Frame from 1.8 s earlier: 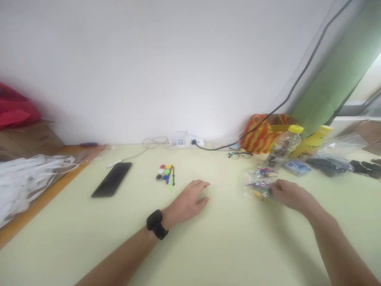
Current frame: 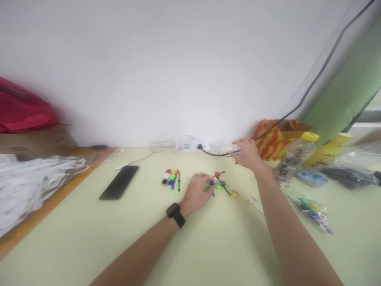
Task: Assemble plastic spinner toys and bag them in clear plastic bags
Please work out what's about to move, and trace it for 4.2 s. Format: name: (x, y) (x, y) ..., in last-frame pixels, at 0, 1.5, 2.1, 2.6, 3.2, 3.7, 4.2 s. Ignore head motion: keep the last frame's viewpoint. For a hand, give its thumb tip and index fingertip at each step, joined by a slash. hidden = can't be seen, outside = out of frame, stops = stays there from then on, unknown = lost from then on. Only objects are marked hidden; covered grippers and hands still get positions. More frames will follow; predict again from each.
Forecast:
blue spinner arrow: (212, 188) (199, 159) (200, 170) (204, 178) stops
red spinner arrow: (218, 174) (218, 174) (218, 174) (217, 175) (202, 162) stops
blue round spinner base: hidden (194, 161) (193, 175) hidden hidden (189, 174) (189, 174)
red round spinner base: (217, 174) hidden hidden (220, 176) (201, 162) (201, 165) (198, 168)
left hand: (213, 187)/(216, 183) (196, 165)/(201, 157) (196, 179)/(195, 177) (191, 170)/(192, 165) (202, 167)/(204, 164) (202, 169)/(204, 166) (201, 173)/(202, 174)
right hand: (231, 153)/(232, 145) (196, 162)/(197, 162) (202, 173)/(199, 171) (223, 182)/(225, 178) (201, 167)/(200, 160) (202, 169)/(201, 165) (203, 168)/(201, 168)

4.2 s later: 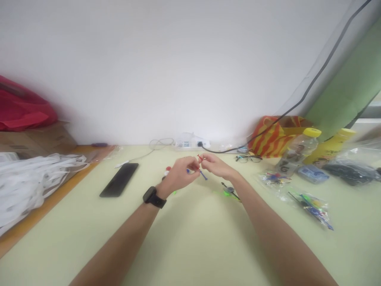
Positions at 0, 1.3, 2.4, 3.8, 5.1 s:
red spinner arrow: (201, 159) (216, 177) stops
black spinner arrow: (230, 191) (206, 158) (199, 159) (206, 171) (206, 171)
green spinner arrow: (227, 193) (227, 193) (227, 193) (210, 158) (210, 178)
black round spinner base: (230, 190) (206, 160) (193, 166) hidden (186, 175)
green round spinner base: (227, 193) (227, 193) (227, 193) (210, 158) (193, 178)
left hand: (200, 170)/(201, 170) (205, 168)/(206, 160) (197, 172)/(195, 172) (196, 170)/(200, 161) (196, 181)/(196, 181)
right hand: (203, 164)/(200, 165) (200, 162)/(208, 159) (202, 166)/(198, 166) (199, 162)/(206, 162) (232, 191)/(235, 182)

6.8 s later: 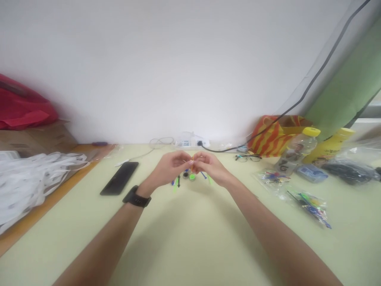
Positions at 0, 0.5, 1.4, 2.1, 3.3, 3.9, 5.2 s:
yellow spinner arrow: (192, 160) (199, 162) (202, 174) stops
white spinner arrow: hidden hidden hidden (245, 193) (199, 166) (199, 170) (198, 178)
yellow round spinner base: (192, 160) (190, 168) (183, 179) hidden hidden hidden (183, 180)
white round spinner base: hidden hidden hidden (245, 193) (198, 167) (196, 171) (190, 181)
left hand: (194, 164)/(193, 164) (195, 174)/(192, 175) (188, 181)/(191, 176) (198, 183)/(199, 182) (201, 168)/(202, 166) (199, 176)/(199, 177) (187, 181)/(188, 171)
right hand: (193, 163)/(194, 162) (196, 168)/(193, 166) (198, 180)/(192, 177) (254, 201)/(249, 196) (200, 169)/(199, 164) (201, 172)/(197, 173) (197, 180)/(201, 182)

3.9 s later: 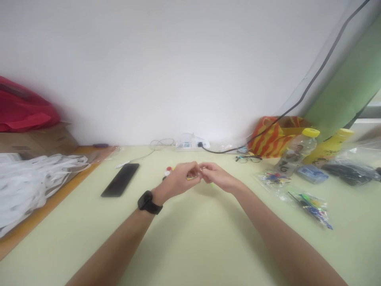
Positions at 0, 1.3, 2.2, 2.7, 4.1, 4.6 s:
clear plastic bag: (274, 180) (274, 180) (273, 181) hidden (231, 167) (241, 143)
white spinner arrow: (200, 170) (199, 178) hidden hidden hidden hidden
white round spinner base: (197, 172) (190, 181) stops
blue spinner arrow: hidden hidden hidden hidden (224, 179) (223, 193)
green spinner arrow: hidden hidden hidden hidden (223, 168) (231, 195)
yellow spinner arrow: hidden hidden hidden hidden (231, 178) (246, 198)
black spinner arrow with base: hidden hidden hidden hidden (235, 184) (246, 210)
left hand: (200, 176)/(199, 177) (188, 181)/(189, 171) (220, 195)/(226, 188) (229, 209)/(234, 191) (225, 201)/(218, 172) (222, 200)/(227, 194)
right hand: (202, 173)/(198, 174) (198, 180)/(202, 183) (265, 171)/(260, 170) unknown

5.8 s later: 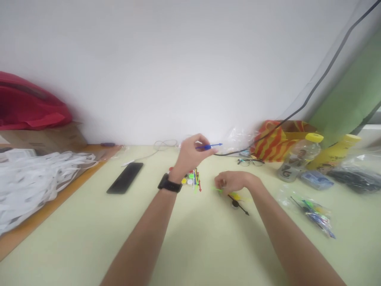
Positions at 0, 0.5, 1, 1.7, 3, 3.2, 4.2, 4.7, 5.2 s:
blue spinner arrow: (208, 146) (209, 162) (217, 162) hidden hidden (230, 172) stops
white spinner arrow: (221, 184) (216, 160) (221, 166) (229, 174) (222, 172) hidden hidden hidden hidden
green spinner arrow: (230, 197) (230, 197) (230, 197) (230, 197) (230, 197) (229, 196) (213, 158) (225, 173) (225, 173)
red spinner arrow: hidden (237, 196) (237, 196) (237, 196) (237, 196) (237, 196) (237, 196) (237, 196) (222, 166)
blue round spinner base: (207, 147) (209, 164) (214, 164) (207, 173) stops
white round spinner base: hidden hidden hidden (230, 175) (215, 174) stops
green round spinner base: hidden (230, 198) (230, 198) (230, 198) (230, 198) (231, 198) (212, 159) (208, 180) (207, 180)
red round spinner base: hidden hidden (237, 196) (237, 196) (237, 196) (237, 196) (237, 196) (237, 196) (222, 166)
left hand: (218, 151)/(211, 147) (218, 173)/(215, 155) (216, 168)/(216, 169) (211, 171)/(211, 167) (216, 177)/(218, 175) (215, 174)/(215, 171) (212, 167)/(213, 165) (210, 188)/(210, 186) (218, 164)/(219, 164)
right hand: (224, 199)/(221, 192) (214, 166)/(212, 164) (218, 167)/(215, 167) (231, 174)/(227, 173) (225, 172)/(223, 172) (233, 198)/(235, 194) (215, 164)/(214, 164) (228, 187)/(232, 181) (224, 166)/(223, 162)

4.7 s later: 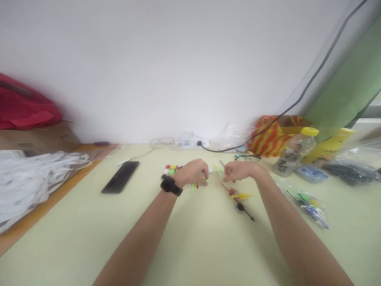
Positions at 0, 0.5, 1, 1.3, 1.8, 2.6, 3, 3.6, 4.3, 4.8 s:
red spinner arrow: (231, 191) (218, 162) (212, 156) (211, 155) (220, 164) (221, 168) (221, 168) (221, 168) hidden hidden
yellow spinner arrow: (243, 196) (243, 196) (243, 196) (243, 196) (243, 196) (243, 196) (242, 188) (214, 156) (211, 156) (220, 168)
red round spinner base: (232, 192) (218, 162) (213, 154) (211, 156) (212, 172) (210, 177) stops
yellow round spinner base: (243, 196) (243, 196) (243, 196) (243, 196) (243, 196) (242, 196) (242, 188) (214, 156) (210, 159) (203, 179)
left hand: (207, 185)/(206, 183) (214, 161)/(215, 161) (213, 155)/(214, 152) (216, 159)/(213, 158) (218, 178)/(217, 177) (204, 176)/(204, 171) (212, 178)/(212, 171) (216, 158)/(217, 155) (210, 164)/(213, 163) (204, 187)/(204, 186)
right hand: (224, 183)/(228, 178) (220, 163)/(219, 159) (213, 156)/(212, 155) (213, 160)/(212, 158) (219, 166)/(218, 164) (242, 192)/(238, 186) (241, 185)/(234, 181) (215, 152)/(216, 145) (211, 162)/(211, 161) (224, 172)/(222, 170)

